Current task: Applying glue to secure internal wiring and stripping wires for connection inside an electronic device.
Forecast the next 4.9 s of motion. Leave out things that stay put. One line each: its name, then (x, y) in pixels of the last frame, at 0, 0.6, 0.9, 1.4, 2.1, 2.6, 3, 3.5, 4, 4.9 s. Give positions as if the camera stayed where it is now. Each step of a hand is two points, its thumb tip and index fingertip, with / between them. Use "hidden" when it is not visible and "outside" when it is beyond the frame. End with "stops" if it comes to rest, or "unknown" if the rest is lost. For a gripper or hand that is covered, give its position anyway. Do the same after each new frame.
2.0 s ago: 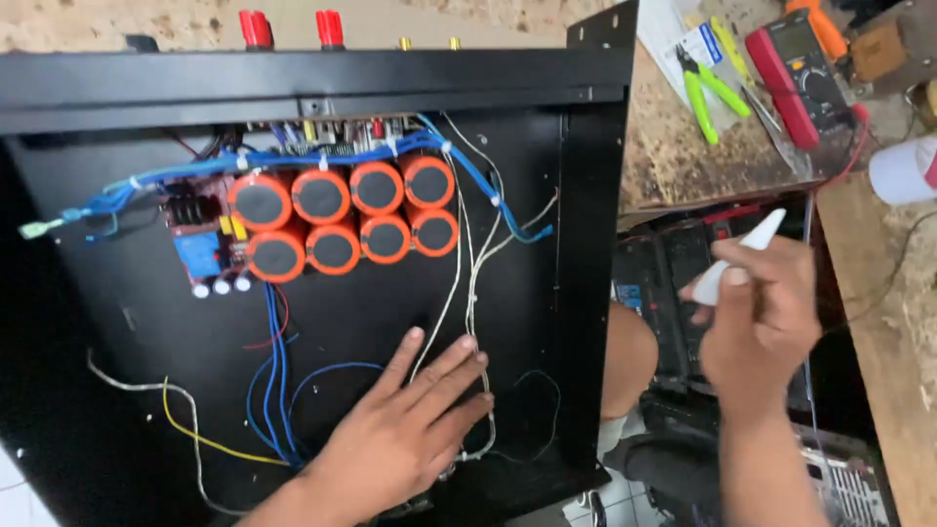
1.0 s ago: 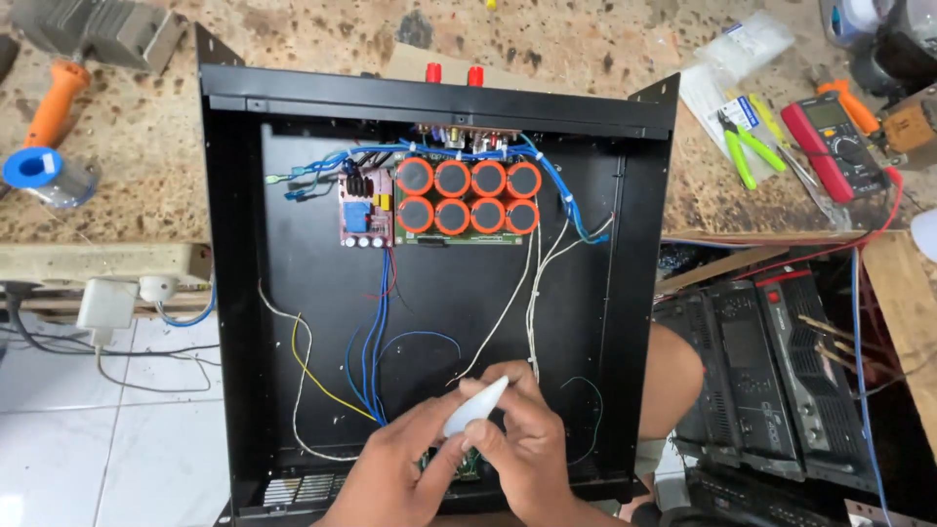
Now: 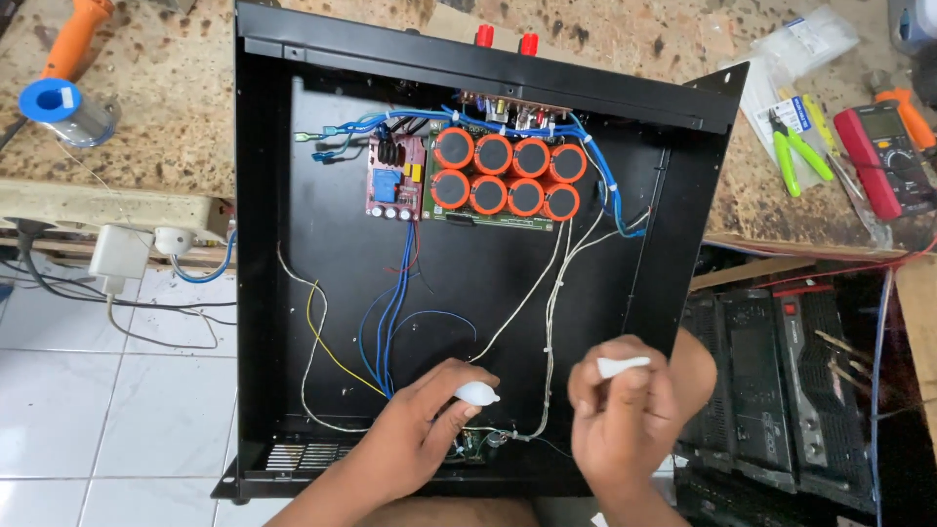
small white glue bottle: (474, 394) (459, 385) (472, 380) (563, 359) (608, 414) (629, 418) (589, 399) (577, 394) (579, 396) (669, 429)
white pointed glue cap: (622, 365) (782, 181) (762, 178) hidden hidden hidden hidden hidden hidden hidden
left hand: (473, 405)/(495, 385) (464, 396)/(481, 372) (475, 394)/(483, 371) (561, 372)/(571, 335) (538, 371)/(547, 350) (556, 365)/(559, 355) (544, 349)/(556, 338) (561, 360)/(562, 328) (554, 368)/(574, 328) (554, 403)/(568, 348)
right hand: (635, 372)/(602, 359) (776, 184)/(770, 196) (740, 185)/(760, 208) (574, 391)/(577, 359) (594, 416)/(602, 396) (617, 417)/(623, 398) (581, 403)/(581, 392) (573, 396)/(564, 393) (577, 400)/(567, 401) (663, 436)/(652, 416)

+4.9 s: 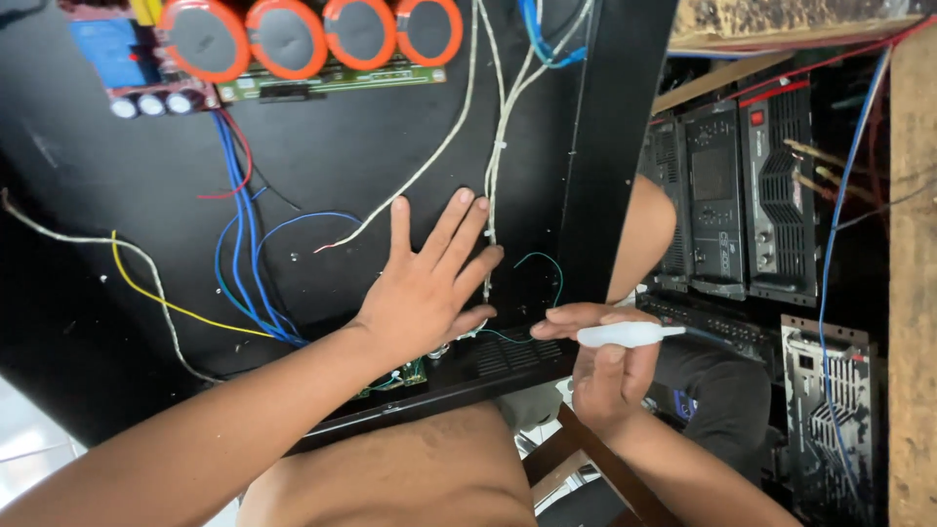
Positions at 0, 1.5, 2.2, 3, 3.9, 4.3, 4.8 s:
small white glue bottle: (622, 335) (617, 323) (606, 332) (624, 335) (639, 337) (587, 329) (533, 300)
left hand: (490, 310)/(496, 244) (483, 323)/(493, 252) (482, 323)/(491, 254) (486, 299)/(509, 243) (485, 287)/(505, 241) (491, 290)/(506, 248) (497, 291)/(505, 245)
right hand: (615, 348)/(601, 321) (616, 321)/(560, 306) (594, 337)/(570, 317) (627, 347)/(608, 323) (644, 351)/(627, 325) (578, 333)/(577, 312) (530, 310)/(538, 289)

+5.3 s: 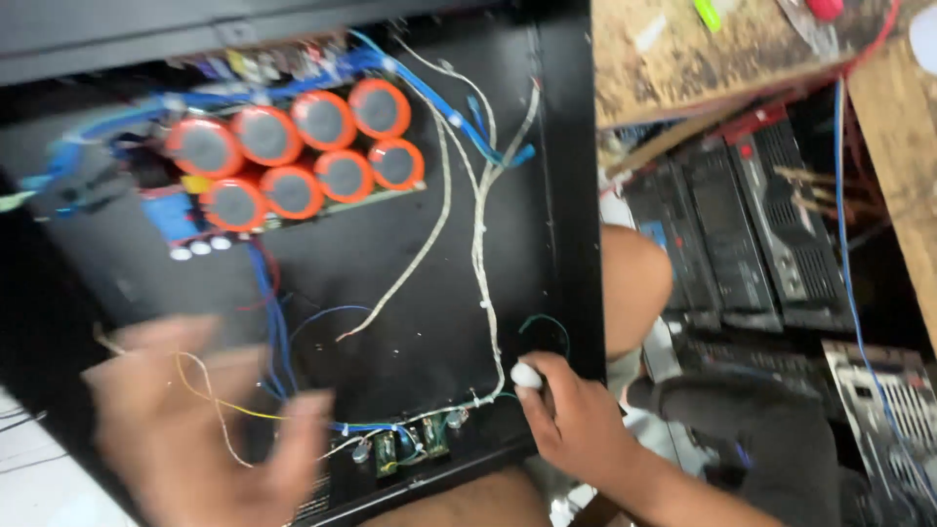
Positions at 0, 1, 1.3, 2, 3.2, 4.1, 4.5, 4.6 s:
small white glue bottle: (526, 376) (569, 354) (576, 246) (574, 213) (549, 223) (534, 230) (523, 214) (524, 209)
open black amplifier chassis: (329, 271) (311, 210) (286, 169) (280, 151) stops
left hand: (310, 396)/(248, 359) (95, 411)/(83, 378) (20, 326)/(35, 315) (173, 246)/(144, 191) (486, 247)/(467, 216) (484, 236)/(464, 215) (489, 243)/(462, 219) (490, 244)/(462, 220)
right hand: (524, 388)/(525, 360) (567, 378)/(563, 334) (562, 279)/(575, 227) (562, 239)/(576, 199) (549, 243)/(544, 224) (559, 239)/(535, 222) (570, 225)/(522, 191) (564, 221)/(525, 189)

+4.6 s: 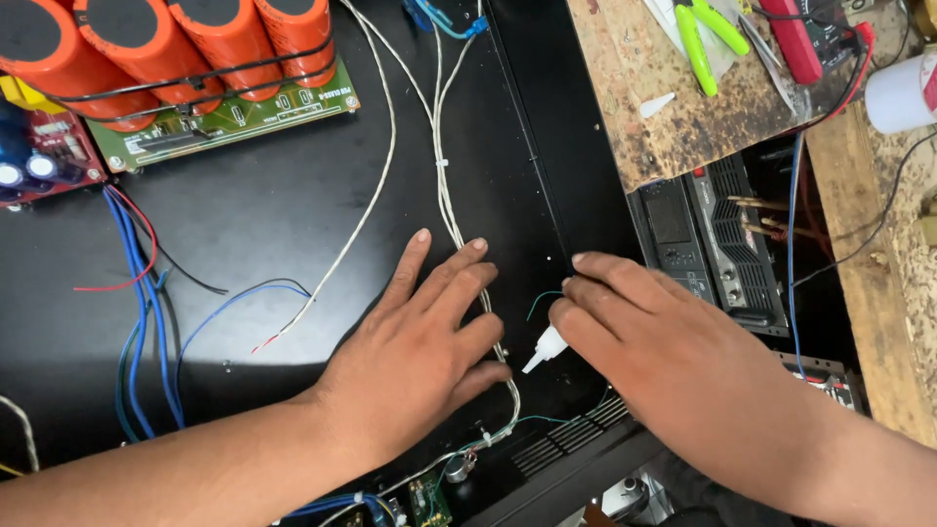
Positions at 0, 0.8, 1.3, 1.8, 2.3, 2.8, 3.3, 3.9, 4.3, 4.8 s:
small white glue bottle: (552, 343) (535, 326) (533, 328) (533, 330) (566, 323) (695, 282) (714, 272) stops
left hand: (508, 372)/(475, 346) (505, 362)/(479, 346) (507, 360)/(486, 343) (507, 360)/(488, 344) (507, 363)/(494, 338) (503, 364)/(482, 348) (493, 363)/(475, 347) (485, 345)/(465, 345) (489, 343)/(475, 336) (488, 348)/(473, 334)
right hand: (599, 359)/(552, 320) (587, 332)/(556, 315) (583, 326)/(563, 325) (585, 325)/(559, 323) (629, 339)/(575, 306) (689, 296)/(705, 266) (703, 285)/(738, 255) stops

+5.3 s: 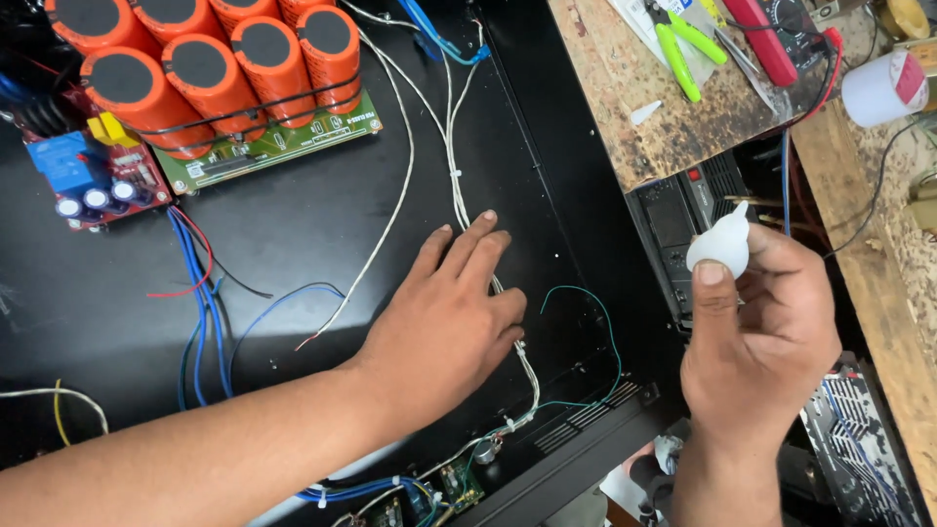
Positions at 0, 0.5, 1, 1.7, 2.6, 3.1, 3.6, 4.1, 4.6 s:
small white glue bottle: (720, 247) (727, 248) (724, 252) (718, 252) (717, 252) (709, 252) (563, 251) (519, 241) (508, 230)
left hand: (515, 333)/(501, 320) (457, 223)/(493, 201) (453, 192)/(472, 187) (461, 213)/(473, 204) (448, 188)/(431, 197) (454, 193)/(452, 196) (448, 193)/(447, 195) (449, 188)/(438, 191) (452, 187)/(447, 195)
right hand: (708, 259)/(741, 228) (713, 262)/(751, 234) (719, 264)/(737, 237) (707, 265)/(739, 239) (707, 270)/(740, 239) (701, 266)/(720, 240) (557, 282)/(569, 247) (528, 267)/(537, 251) (529, 257)/(539, 253)

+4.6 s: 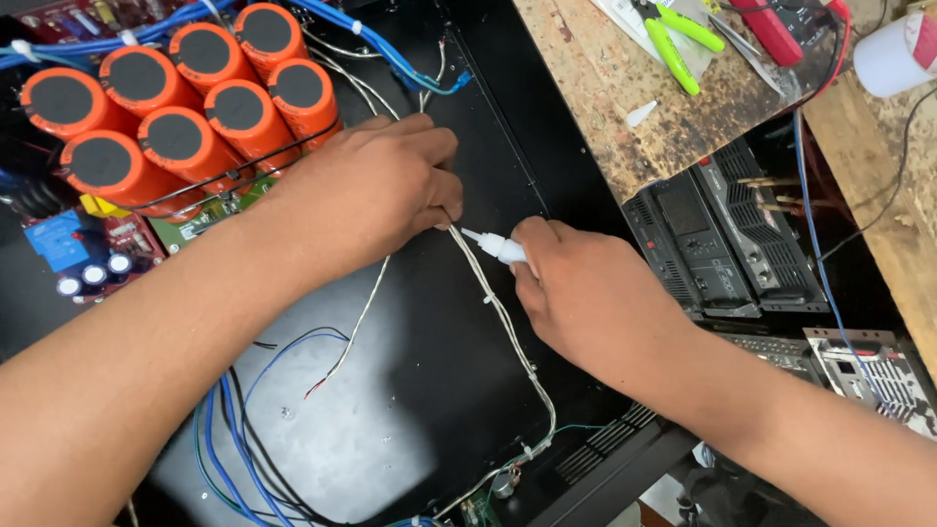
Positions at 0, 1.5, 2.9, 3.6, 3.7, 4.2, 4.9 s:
small white glue bottle: (507, 250) (523, 244) (709, 258) (732, 254) (730, 253) stops
left hand: (444, 215)/(440, 223) (446, 211)/(442, 222) (414, 209)/(435, 223) (430, 211)/(439, 227) stops
right hand: (530, 276)/(540, 272) (549, 274)/(547, 262) (710, 271)/(712, 243) (734, 272)/(729, 246) (734, 273)/(729, 247) (729, 271)/(727, 244) (728, 265)/(727, 236)

